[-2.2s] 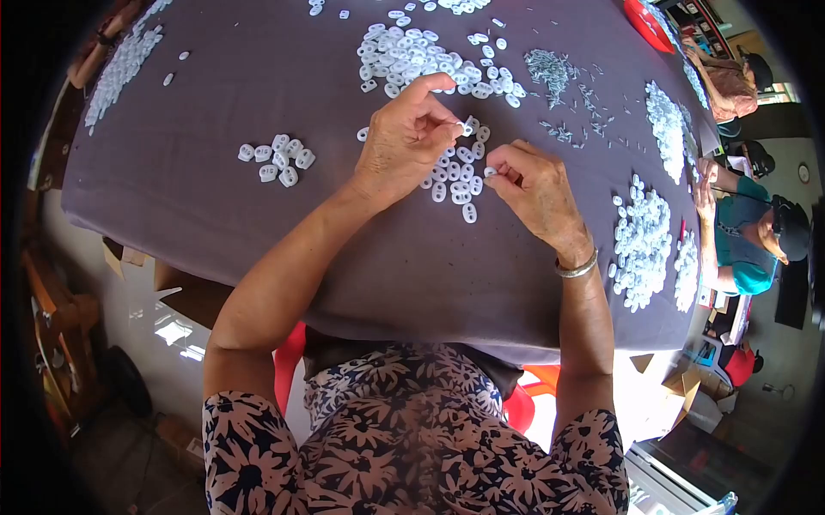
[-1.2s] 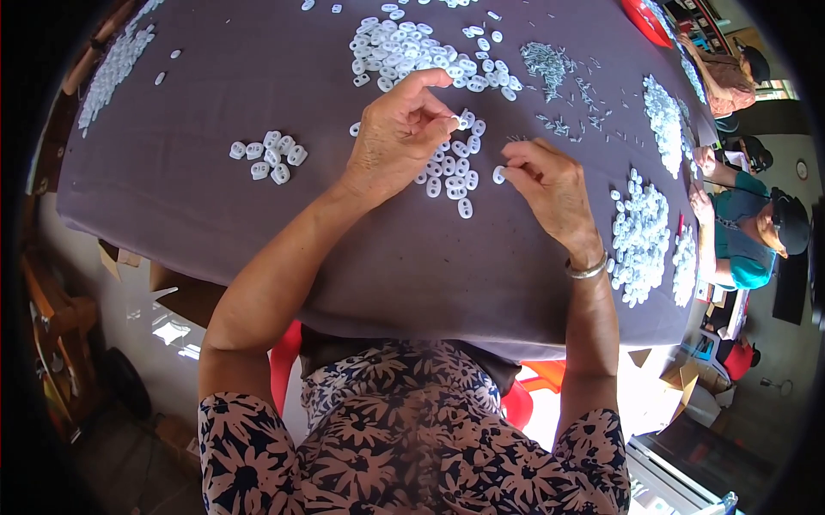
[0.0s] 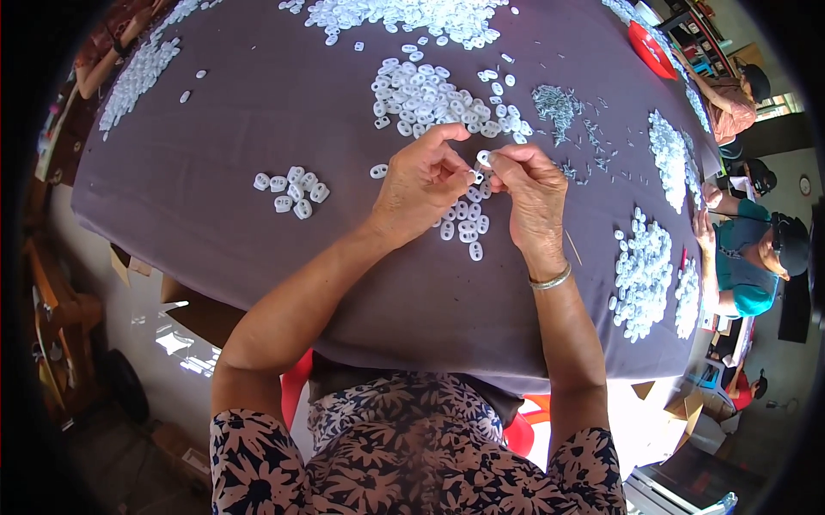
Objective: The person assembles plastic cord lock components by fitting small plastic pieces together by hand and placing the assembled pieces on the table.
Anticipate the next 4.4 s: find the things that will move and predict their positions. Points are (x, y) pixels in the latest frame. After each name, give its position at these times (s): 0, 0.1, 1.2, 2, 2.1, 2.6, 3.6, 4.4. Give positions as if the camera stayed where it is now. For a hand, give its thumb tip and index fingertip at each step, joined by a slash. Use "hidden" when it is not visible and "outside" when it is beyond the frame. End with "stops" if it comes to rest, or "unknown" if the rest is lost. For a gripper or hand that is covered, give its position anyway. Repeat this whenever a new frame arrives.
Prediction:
white oval plastic cord lock base: (477, 178) (478, 178) (474, 175) (476, 183) (477, 185) (480, 189) (474, 208) hidden
white oval two-hole plastic cap: (485, 158) (484, 157) (478, 166) (481, 178) (482, 180) (483, 183) (475, 207) hidden
left hand: (472, 177)/(468, 138) (471, 178)/(469, 138) (467, 171)/(466, 135) (474, 170)/(475, 151) (472, 172)/(475, 149) (477, 184)/(479, 149) (470, 196)/(489, 170) (463, 199)/(493, 171)
right hand: (497, 158)/(497, 155) (497, 158)/(497, 155) (473, 183)/(475, 155) (474, 191)/(484, 164) (473, 191)/(481, 164) (471, 194)/(482, 166) (451, 208)/(481, 205) (453, 213)/(479, 211)

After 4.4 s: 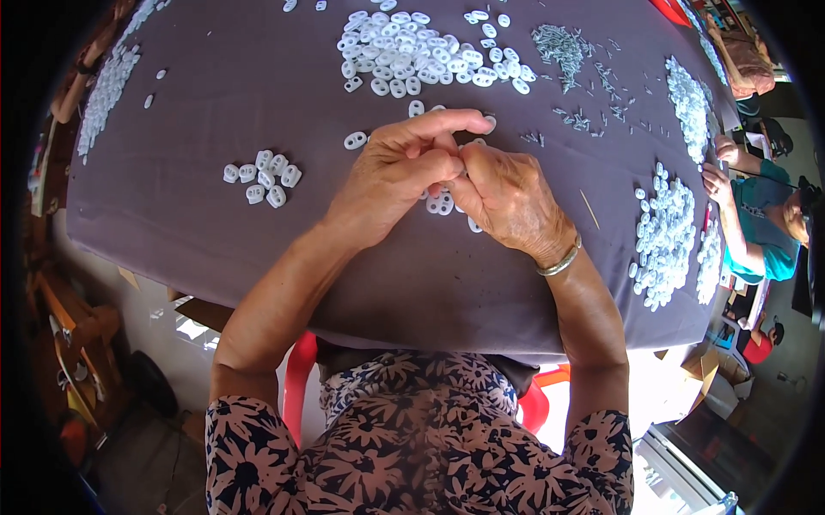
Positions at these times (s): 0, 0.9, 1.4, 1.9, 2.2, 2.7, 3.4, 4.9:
white oval plastic cord lock base: hidden (375, 177) (377, 174) (383, 151) (345, 72) (358, 77) (502, 149) (502, 168)
left hand: (454, 166)/(488, 130) (356, 174)/(359, 156) (381, 178)/(381, 171) (374, 157)/(376, 152) (334, 85)/(338, 67) (353, 84)/(350, 78) (495, 158)/(505, 144) (487, 171)/(494, 129)
right hand: (445, 181)/(476, 176) (586, 92)/(559, 118) (605, 122)/(571, 156) (524, 156)/(535, 194) (519, 154)/(546, 187) (505, 156)/(538, 181) (514, 155)/(507, 156) (503, 178)/(515, 182)

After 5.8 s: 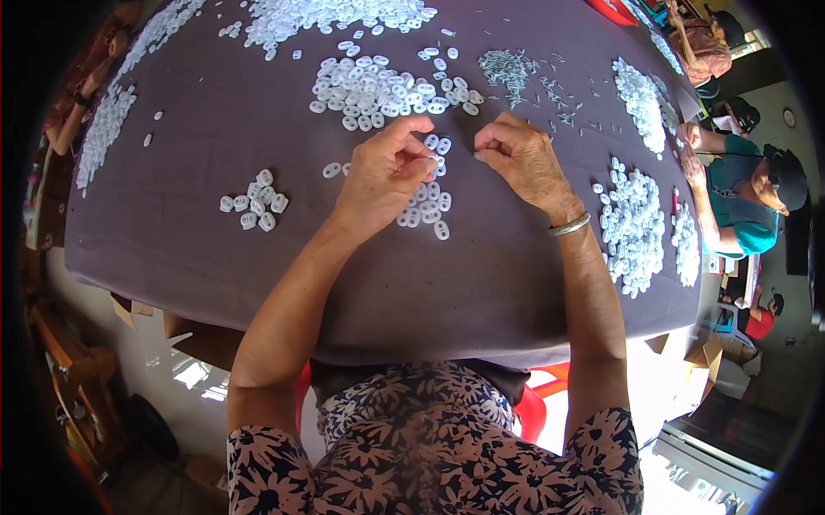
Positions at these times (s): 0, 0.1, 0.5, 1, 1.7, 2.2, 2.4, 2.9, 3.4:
small metal pin: (476, 153) (472, 154) (474, 139) (441, 145) (443, 161) (441, 163) (440, 164) (450, 162) (447, 148)
left hand: (428, 161)/(433, 133) (429, 162)/(433, 132) (434, 164)/(433, 128) (437, 170)/(434, 132) (439, 171)/(433, 130) (436, 172)/(418, 124) (439, 174)/(420, 120) (439, 169)/(423, 118) (443, 155)/(445, 149)
right hand: (483, 153)/(484, 147) (480, 154)/(482, 147) (482, 141)/(486, 138) (455, 145)/(448, 141) (450, 153)/(449, 152) (448, 157)/(455, 153) (445, 161)/(455, 159) (458, 155)/(463, 159) (451, 156)/(448, 157)

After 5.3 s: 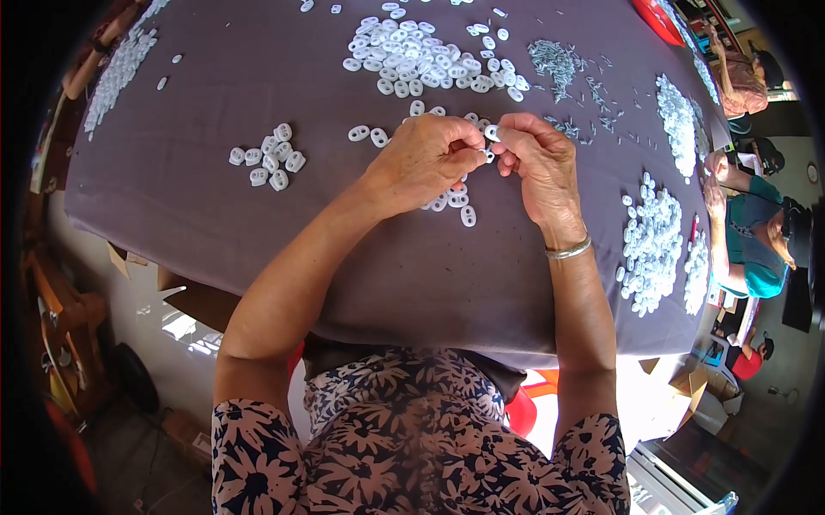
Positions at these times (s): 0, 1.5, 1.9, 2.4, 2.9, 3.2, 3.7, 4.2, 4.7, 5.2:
white oval plastic cord lock base: (487, 154) (482, 151) (484, 152) (489, 150) (483, 155) (489, 164) (452, 148) (404, 130) hidden hidden
white oval two-hole plastic cap: (492, 133) (482, 142) (485, 145) (492, 145) (486, 150) (491, 163) (454, 146) (406, 127) hidden hidden
white oval two-hole plastic piece: (468, 216) (468, 216) (468, 216) (468, 216) (468, 216) (468, 216) (468, 216) (468, 216) (465, 191) (491, 203)
left hand: (482, 155)/(476, 159) (473, 151)/(467, 160) (473, 152)/(468, 164) (482, 137)/(482, 130) (477, 147)/(471, 107) (482, 151)/(476, 100) (481, 164)/(493, 113) (391, 115)/(391, 111) (348, 132)/(354, 115) (406, 97)/(409, 80)
right hand: (502, 131)/(495, 124) (488, 149)/(485, 139) (481, 160)/(485, 139) (482, 156)/(489, 134) (474, 162)/(485, 139) (473, 168)/(493, 151) (467, 177)/(490, 176) (481, 174)/(497, 175) (470, 188)/(477, 186) (483, 194)/(492, 194)

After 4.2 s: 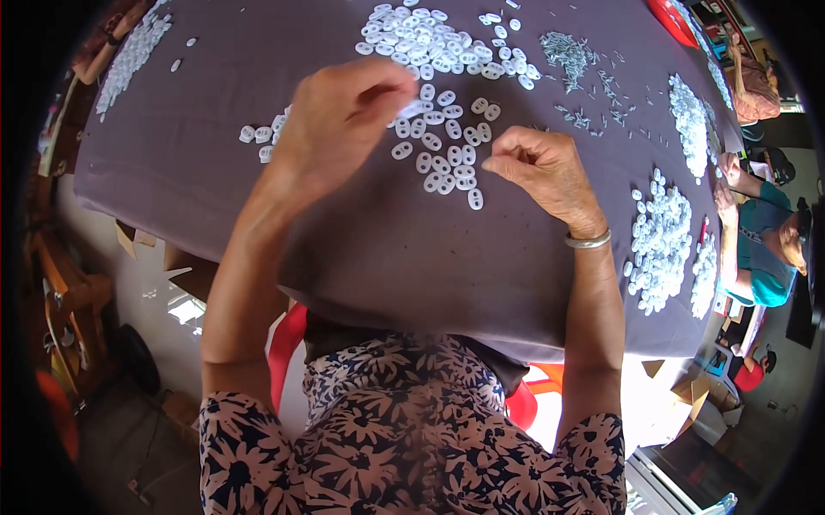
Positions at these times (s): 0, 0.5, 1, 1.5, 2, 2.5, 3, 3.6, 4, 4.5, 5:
white oval two-hole plastic piece: (474, 198) (471, 173) (497, 187) stops
white oval plastic cord lock base: hidden hidden (414, 72) (356, 36) (363, 39) (369, 48) hidden hidden hidden hidden hidden
bunch of white oval plastic pieces: (423, 53) (423, 53) (423, 53) (423, 53) (394, 95) (386, 112) (386, 112) (387, 114) (407, 113) stops
left hand: (397, 96)/(398, 92) (354, 112)/(361, 95) (414, 80)/(416, 63) (345, 26)/(362, 55) (359, 45)/(359, 45) (367, 53)/(363, 49) (374, 61)/(369, 55) (356, 52)/(360, 48) (358, 49)/(363, 46) (356, 48)/(361, 46) (333, 43)/(338, 37)
right hand: (487, 159)/(504, 161) (476, 173)/(483, 171) (490, 179)/(498, 181) (533, 92)/(532, 84) (444, 98)/(423, 83) (490, 102)/(488, 78) (444, 181)/(443, 125) (417, 153)/(412, 105) (482, 107)/(472, 89) (448, 91)/(440, 78) (418, 45)/(410, 22)

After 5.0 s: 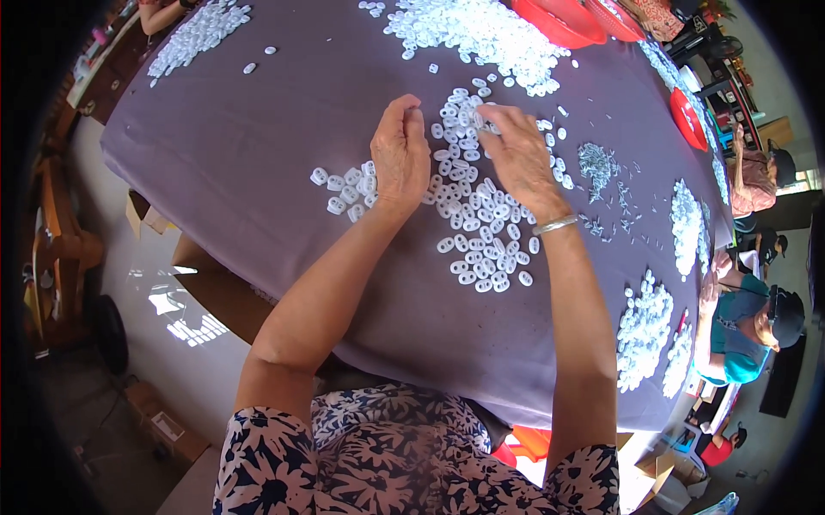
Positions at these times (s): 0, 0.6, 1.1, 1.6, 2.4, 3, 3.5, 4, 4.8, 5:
white oval plastic cord lock base: hidden hidden hidden hidden (513, 193) (506, 205) (509, 203) (511, 207) (498, 205) (499, 205)
bunch of white oval plastic pieces: (468, 202) (467, 241) (482, 240) stops
left hand: (413, 114)/(417, 108) (407, 103)/(420, 107) (398, 97)/(411, 101) (406, 99)/(420, 103) (506, 204)/(518, 175) (502, 205)/(509, 162) (502, 204)/(512, 172) (502, 205)/(514, 178) (488, 207)/(501, 191) (490, 211)/(505, 192)
right hand: (483, 139)/(481, 115) (459, 268)/(464, 223) (486, 156)/(483, 146) (449, 160)/(445, 150) (517, 198)/(518, 187) (510, 210)/(512, 207) (517, 206)/(511, 206) (519, 206)/(513, 207) (511, 210)/(511, 208) (511, 214)/(509, 211)

